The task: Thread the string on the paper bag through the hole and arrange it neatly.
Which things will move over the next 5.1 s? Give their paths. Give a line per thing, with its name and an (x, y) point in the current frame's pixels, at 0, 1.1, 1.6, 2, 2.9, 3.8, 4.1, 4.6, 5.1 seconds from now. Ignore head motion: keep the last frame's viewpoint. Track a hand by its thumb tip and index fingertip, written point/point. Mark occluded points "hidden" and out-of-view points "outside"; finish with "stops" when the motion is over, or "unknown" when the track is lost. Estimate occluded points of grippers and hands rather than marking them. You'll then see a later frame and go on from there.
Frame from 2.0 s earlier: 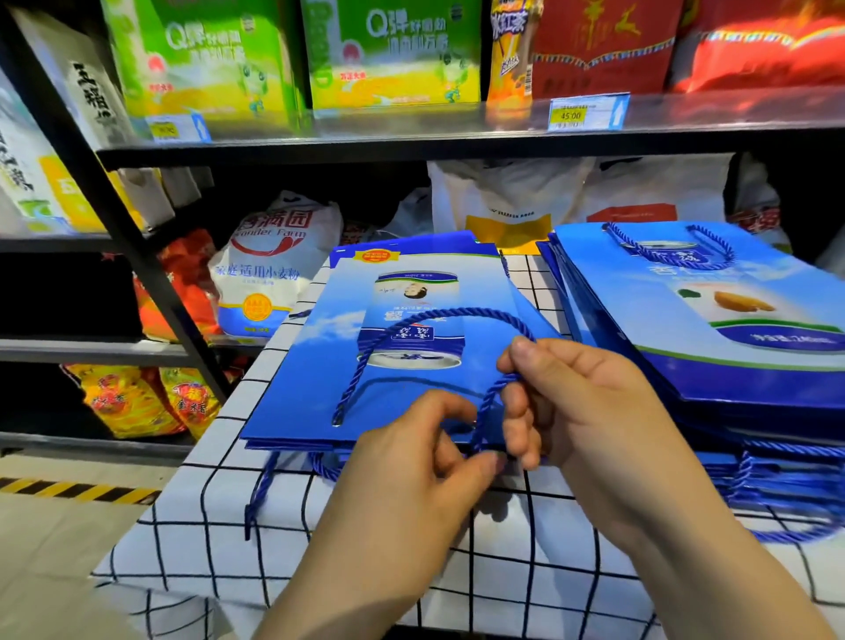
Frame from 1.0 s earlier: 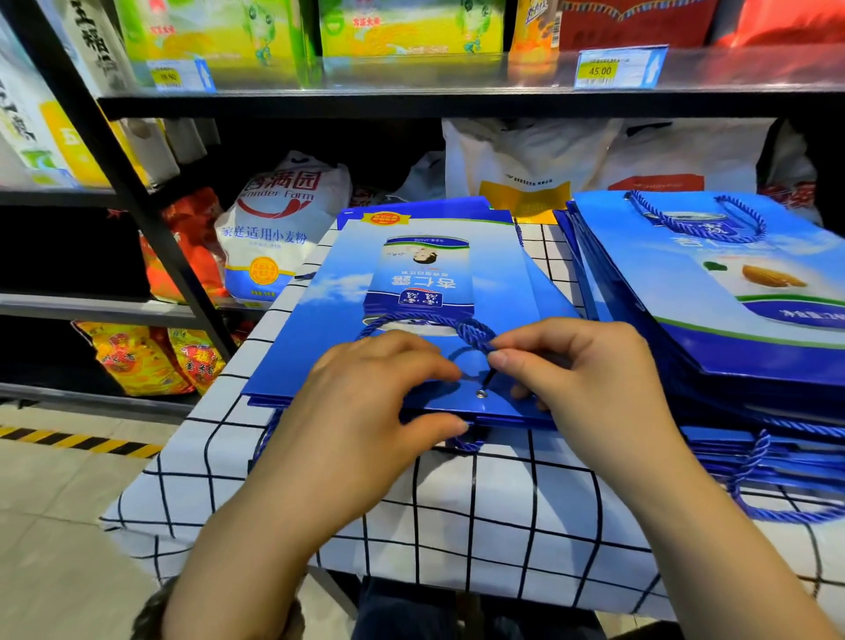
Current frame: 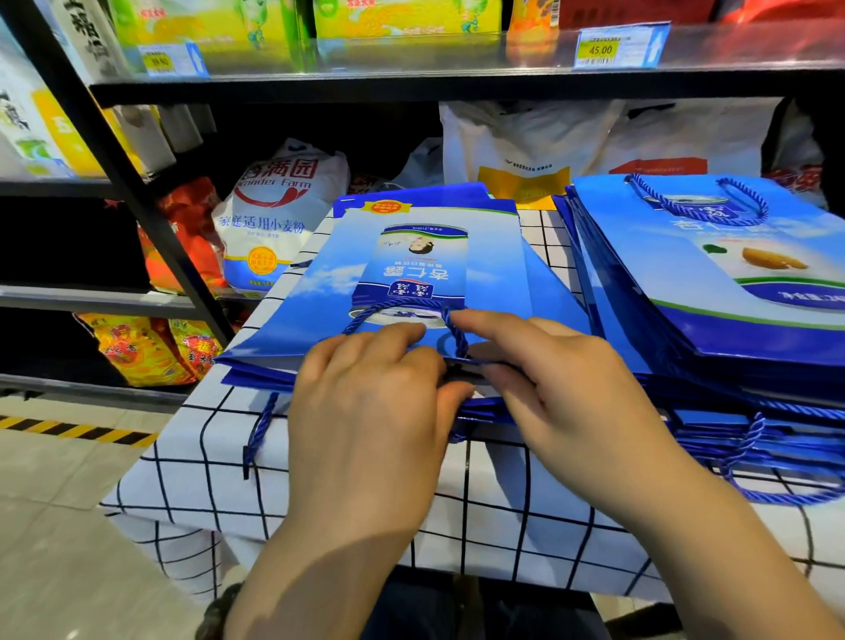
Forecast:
blue paper gift bag with rope handles: (403, 284) (420, 291) (419, 291) (333, 131) (426, 304) (425, 300) (429, 304) (429, 302) (420, 296)
left hand: (461, 380)/(438, 391) (503, 333)/(483, 342) (536, 375)/(506, 351) (232, 155)/(280, 212) (426, 392)/(422, 365) (314, 274)/(355, 275) (378, 259)/(406, 275) (415, 309)/(426, 255) (534, 351)/(518, 345)
right hand: (486, 365)/(440, 302) (497, 419)/(512, 414) (569, 383)/(580, 348) (385, 378)/(407, 295) (482, 348)/(476, 339) (474, 508)/(507, 478) (374, 483)/(407, 455) (505, 345)/(518, 390) (529, 280)/(539, 320)

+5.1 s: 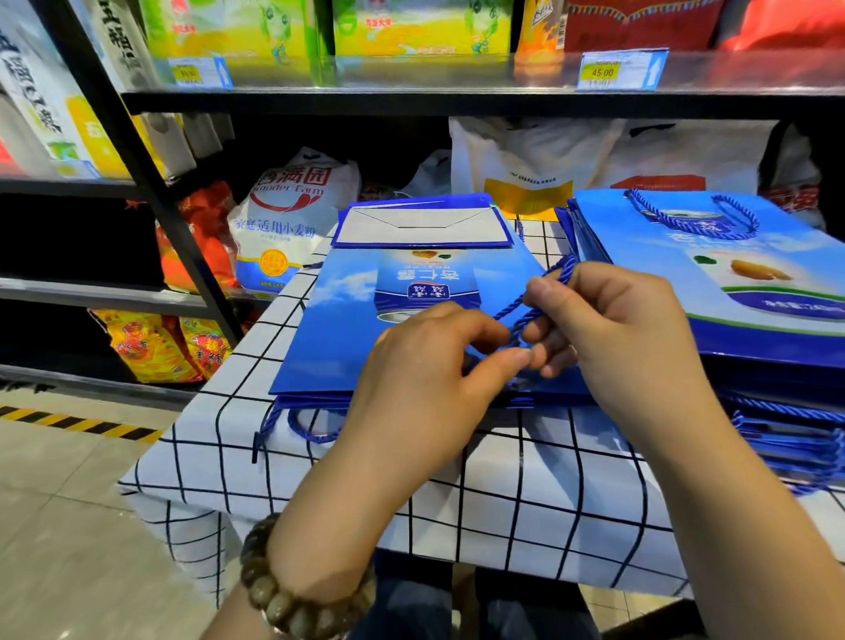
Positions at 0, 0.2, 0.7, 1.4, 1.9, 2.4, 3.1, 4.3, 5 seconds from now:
blue paper gift bag with rope handles: (425, 293) (425, 295) (424, 296) (418, 293) (419, 295) (424, 293) (378, 347) (799, 272) (771, 284)
left hand: (527, 345)/(515, 342) (500, 346)/(510, 342) (500, 391)/(486, 348) (464, 376)/(475, 375) (473, 378)/(459, 391) (490, 406)/(471, 381) (276, 342)/(242, 348) (717, 259)/(656, 256) (829, 398)/(768, 308)
right hand: (525, 282)/(533, 317) (514, 304)/(519, 319) (504, 336)/(497, 354) (499, 357)/(485, 360) (488, 361)/(483, 376) (469, 346)/(475, 368) (457, 329)/(515, 348) outside (777, 331)/(751, 283)

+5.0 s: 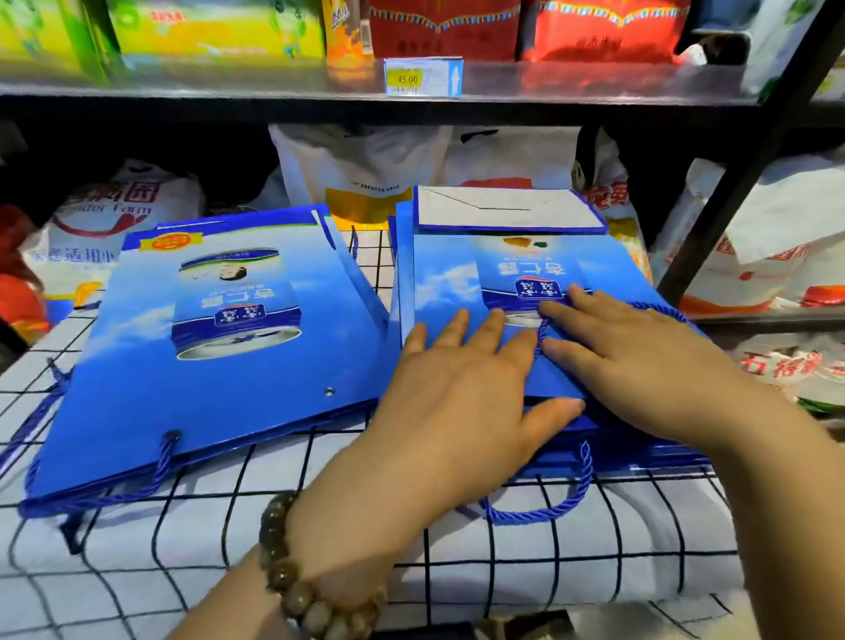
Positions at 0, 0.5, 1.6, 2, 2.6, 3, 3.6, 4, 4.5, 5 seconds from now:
blue paper gift bag with rope handles: (528, 288) (527, 266) stops
blue paper gift bag with rope handles: (224, 337) (224, 337) (106, 348) (93, 334) (42, 352) (95, 339) (116, 313) (119, 348) (77, 375) (83, 372)
left hand: (575, 397)/(537, 310) (484, 361)/(480, 306) (106, 436)/(115, 447) (125, 370)/(139, 343) (225, 476)/(185, 446) (187, 387)/(191, 433) (189, 306)/(220, 326) (272, 428)/(280, 411) (138, 498)/(167, 497) (140, 462)/(204, 464)
right hand: (540, 333)/(529, 285) (563, 292)/(584, 261) (139, 524)/(163, 506) (69, 533)/(86, 504) (180, 316)/(173, 358) (239, 376)/(200, 393) (239, 432)/(221, 441) (251, 358)/(226, 374) (228, 400)/(245, 437) (233, 394)/(236, 443)

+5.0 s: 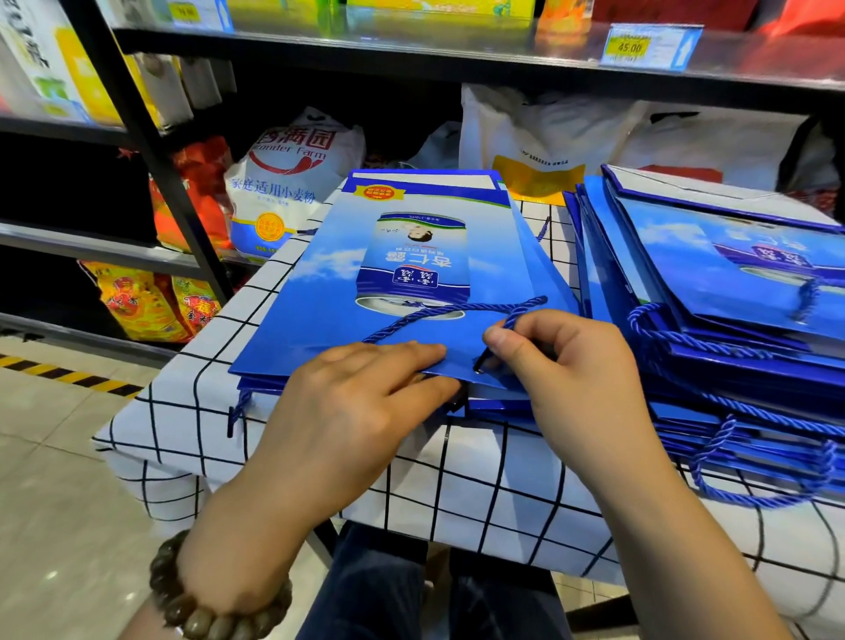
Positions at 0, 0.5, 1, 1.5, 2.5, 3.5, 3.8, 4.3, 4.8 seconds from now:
blue paper gift bag with rope handles: (409, 281) (404, 273) (404, 272) (405, 279) (331, 118) (406, 170) (419, 252) (407, 257) (406, 246)
left hand: (430, 363)/(444, 380) (409, 355)/(427, 351) (447, 356)/(435, 361) (431, 382)/(427, 340) unknown
right hand: (485, 327)/(489, 368) (480, 371)/(476, 370) (474, 348)/(456, 350) (459, 328)/(469, 359) (367, 347)/(439, 226) (575, 288)/(520, 241) (537, 386)/(481, 331) (529, 342)/(503, 304) (518, 235)/(496, 227)

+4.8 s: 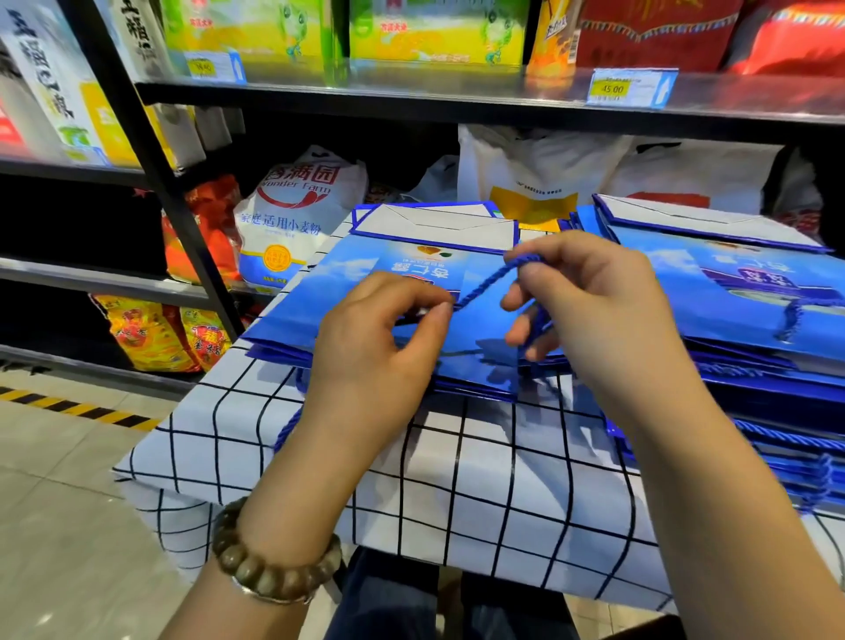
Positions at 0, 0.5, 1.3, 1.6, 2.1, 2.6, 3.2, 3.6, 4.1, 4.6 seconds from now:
left hand: (441, 291)/(450, 296) (440, 281)/(443, 321) (440, 268)/(456, 288) (442, 268)/(461, 289) (414, 378)/(410, 352) (380, 354)/(407, 362) (416, 362)/(418, 367) (437, 362)/(423, 377) (442, 353)/(438, 367) (444, 394)/(426, 367)
right hand: (518, 267)/(498, 260) (468, 246)/(465, 234) (430, 319)/(437, 303) (435, 309)/(435, 303) (445, 333)/(458, 315) (449, 321)/(469, 318) (451, 350)/(421, 322) (460, 345)/(428, 314) (467, 376)/(425, 354) (433, 351)/(430, 347)

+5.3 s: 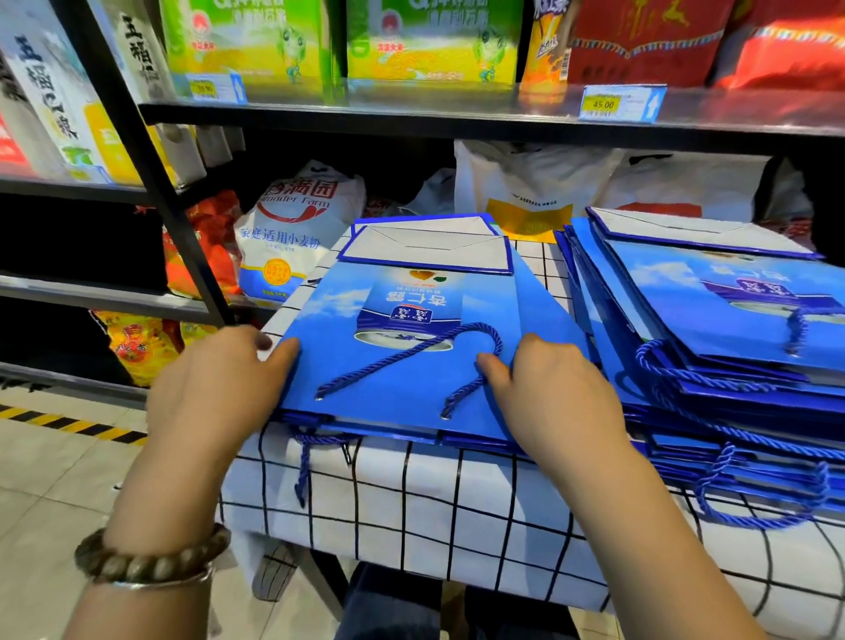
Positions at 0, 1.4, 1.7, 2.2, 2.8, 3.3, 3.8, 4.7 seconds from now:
blue paper gift bag with rope handles: (739, 286) (814, 280) (760, 291) (742, 294) (721, 278) stops
blue paper gift bag with rope handles: (409, 330) (792, 283) (750, 294) (738, 295) (721, 278) stops
blue paper gift bag with rope handles: (541, 303) (541, 303) (541, 303) (541, 303) (468, 288) (411, 314) (399, 310) (358, 315)
left hand: (290, 327)/(274, 338) (802, 248)/(737, 235) (832, 410)/(766, 326) (835, 404)/(773, 307) (443, 397)/(425, 351) (306, 425)/(295, 366) (350, 326)/(341, 315) (356, 304)/(348, 270)
right hand: (481, 339)/(524, 365) outside (768, 325)/(728, 299) (752, 338)/(716, 305) (496, 391)/(480, 365) (427, 449)/(419, 421) (376, 452)/(373, 470) (398, 369)/(387, 374)

